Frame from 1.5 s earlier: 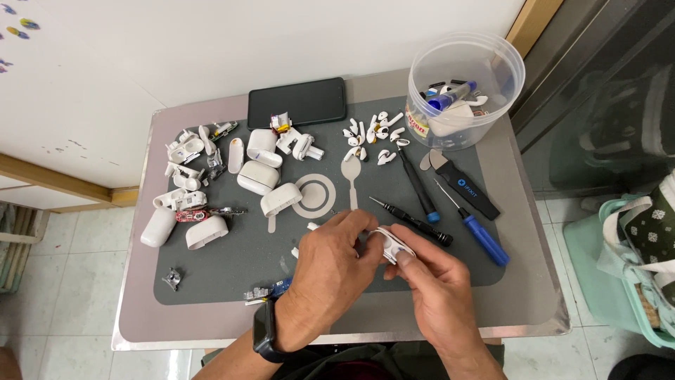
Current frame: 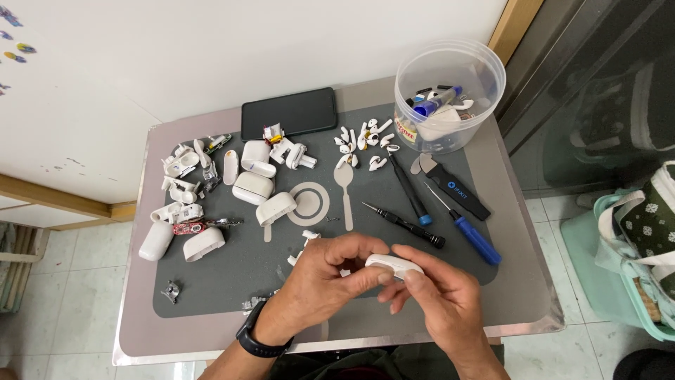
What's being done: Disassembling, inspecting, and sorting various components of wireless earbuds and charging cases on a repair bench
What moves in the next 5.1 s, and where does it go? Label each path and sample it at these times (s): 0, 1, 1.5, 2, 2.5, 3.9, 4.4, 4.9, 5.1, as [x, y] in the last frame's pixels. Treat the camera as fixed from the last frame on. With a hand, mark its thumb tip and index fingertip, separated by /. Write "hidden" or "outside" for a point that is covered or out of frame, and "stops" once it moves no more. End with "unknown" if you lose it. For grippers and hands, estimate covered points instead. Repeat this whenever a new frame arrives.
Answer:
white earbud case lid: [394, 265] [390, 270] [417, 282] [397, 291] [402, 248] [411, 260] stops
white plastic inner case frame: [306, 243] [306, 243] [306, 243] [306, 243] [306, 243] [286, 262] [304, 309] [326, 304] [328, 303]
left hand: [388, 272]/[388, 263] [405, 274]/[396, 274] [395, 296]/[400, 280] [343, 309]/[358, 284] [229, 307]/[232, 294] [263, 269]/[270, 259] [295, 326]/[296, 325] [254, 322]/[245, 289] [245, 323]/[248, 296]
right hand: [410, 275]/[398, 251] [427, 272]/[411, 261] [438, 279]/[426, 264] [424, 281]/[413, 277] [411, 259]/[409, 253] unknown

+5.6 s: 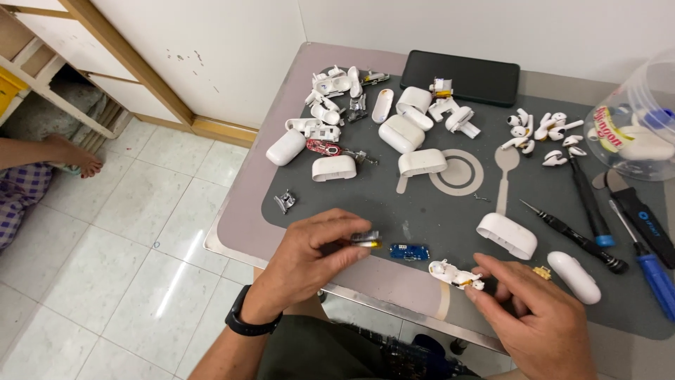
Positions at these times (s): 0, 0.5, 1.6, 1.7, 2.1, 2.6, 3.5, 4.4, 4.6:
white plastic inner case frame: [456, 275] [458, 272] [461, 276] [460, 276] [462, 278] [463, 279] [474, 276] [483, 290] [482, 285]
silver battery module with yellow tape: [365, 240] [404, 222] [425, 270] [427, 272] [416, 269] [405, 267] [495, 309] [468, 280] [470, 275]
left hand: [366, 250]/[372, 226] [372, 247]/[371, 221] [432, 285]/[442, 263] [434, 289]/[441, 262] [406, 267]/[426, 253] [399, 260]/[406, 248] [486, 296]/[495, 295] [458, 284]/[474, 270] [458, 276]/[474, 261]
right hand: [475, 285]/[478, 258] [473, 279]/[481, 263] [473, 282]/[479, 270] [475, 285]/[478, 270] [477, 286]/[479, 274] [478, 288]/[482, 280] [503, 323]/[516, 299] [478, 285]/[480, 273] [477, 285]/[478, 273]

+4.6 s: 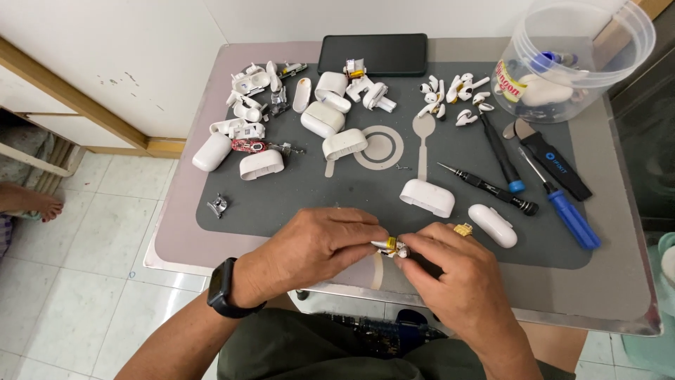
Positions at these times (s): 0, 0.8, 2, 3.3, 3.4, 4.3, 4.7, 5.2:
white plastic inner case frame: [394, 251] [401, 240] [408, 255] [377, 261] [376, 261] [387, 262] stops
silver battery module with yellow tape: [385, 244] [385, 229] [405, 251] [379, 256] [380, 258] [391, 257] [391, 257] hidden
blue circuit board: [344, 232] [344, 232] [344, 232] [344, 232] [344, 232] [380, 264] [387, 274] [387, 251]
left hand: [374, 247]/[387, 230] [380, 242]/[385, 225] [388, 258]/[399, 250] [367, 300]/[373, 283] [343, 297]/[348, 279] [362, 274]/[372, 270] [382, 301]/[380, 258] [387, 262]/[394, 249]
right hand: [402, 252]/[401, 241] [399, 259]/[407, 218] [407, 258]/[409, 242] [404, 261]/[395, 250] [404, 261]/[395, 251] [385, 293]/[397, 264] [398, 288]/[395, 269] [408, 267]/[399, 250]

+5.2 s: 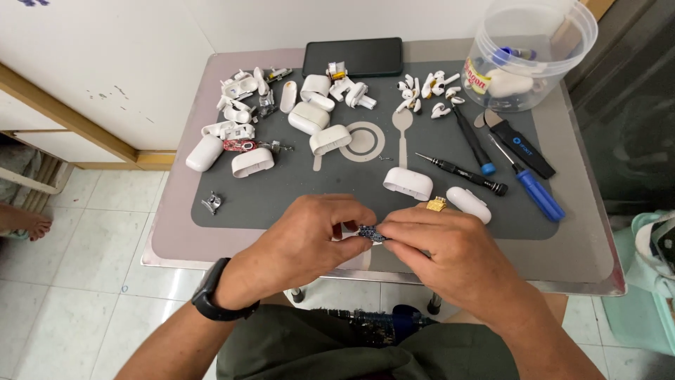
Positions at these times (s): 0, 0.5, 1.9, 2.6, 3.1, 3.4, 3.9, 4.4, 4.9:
white plastic inner case frame: [371, 240] [379, 241] stops
right hand: [388, 242]/[379, 226] [397, 239]/[389, 215] [397, 236]/[383, 225] [396, 239]/[383, 209] [397, 239]/[384, 208] [394, 239]/[381, 216] [397, 239]/[386, 206] stops

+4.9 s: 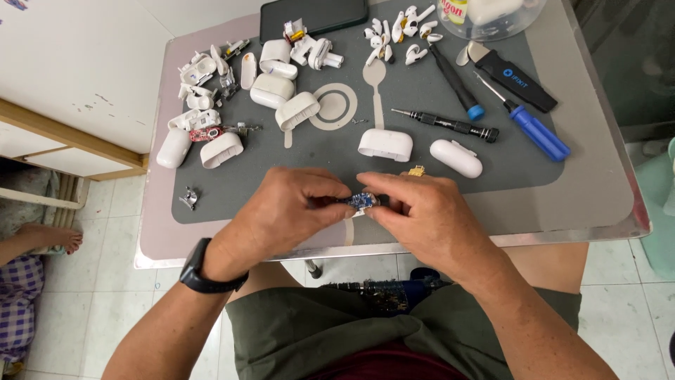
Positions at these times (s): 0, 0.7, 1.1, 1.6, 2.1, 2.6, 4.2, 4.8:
white plastic inner case frame: [360, 211] [354, 215] [352, 217] [349, 217] [344, 233] [325, 219] [312, 197] [308, 194]
silver battery module with yellow tape: hidden hidden hidden hidden [347, 220] [326, 208] hidden hidden
blue circuit board: [362, 201] [365, 201] [364, 202] [355, 204] [343, 219] [319, 207] [310, 194] [306, 191]
black precision screwdriver: [448, 123] [448, 123] [448, 123] [448, 123] [448, 123] [448, 123] [564, 93] [458, 67]
left hand: [350, 208]/[355, 194] [347, 207]/[348, 207] [347, 208]/[353, 205] [346, 233]/[347, 195] [341, 244]/[339, 210] [310, 224]/[300, 206] [312, 205]/[300, 174] [308, 203]/[301, 182]
right hand: [374, 208]/[355, 175] [373, 211]/[358, 186] [374, 211]/[358, 177] [372, 208]/[356, 189] [357, 251]/[341, 201] [338, 224]/[324, 190] [561, 109]/[570, 76] [428, 71]/[441, 47]

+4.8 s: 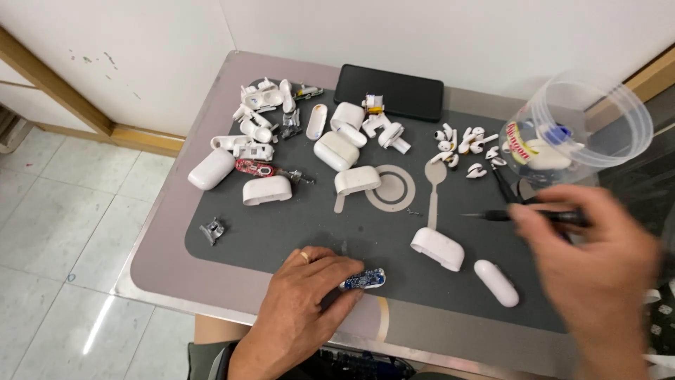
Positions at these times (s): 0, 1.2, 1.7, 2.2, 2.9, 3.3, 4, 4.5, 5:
black precision screwdriver: [533, 216] [484, 216] [500, 267] [434, 289] [421, 285] [421, 293] [409, 302] hidden hidden
left hand: [360, 290]/[361, 269] [365, 292]/[363, 272] [369, 293]/[363, 262] [360, 293]/[357, 266] [359, 293]/[358, 269] [359, 293]/[358, 268] [358, 293]/[357, 270] [357, 298]/[357, 275] [340, 291]/[338, 287]
right hand: [505, 208]/[525, 195] [483, 210]/[502, 191] [504, 255]/[536, 236] [435, 271]/[458, 245] [418, 268]/[442, 246] [416, 272]/[439, 252] [395, 293]/[409, 274] [371, 302]/[351, 287] [371, 288]/[361, 305]

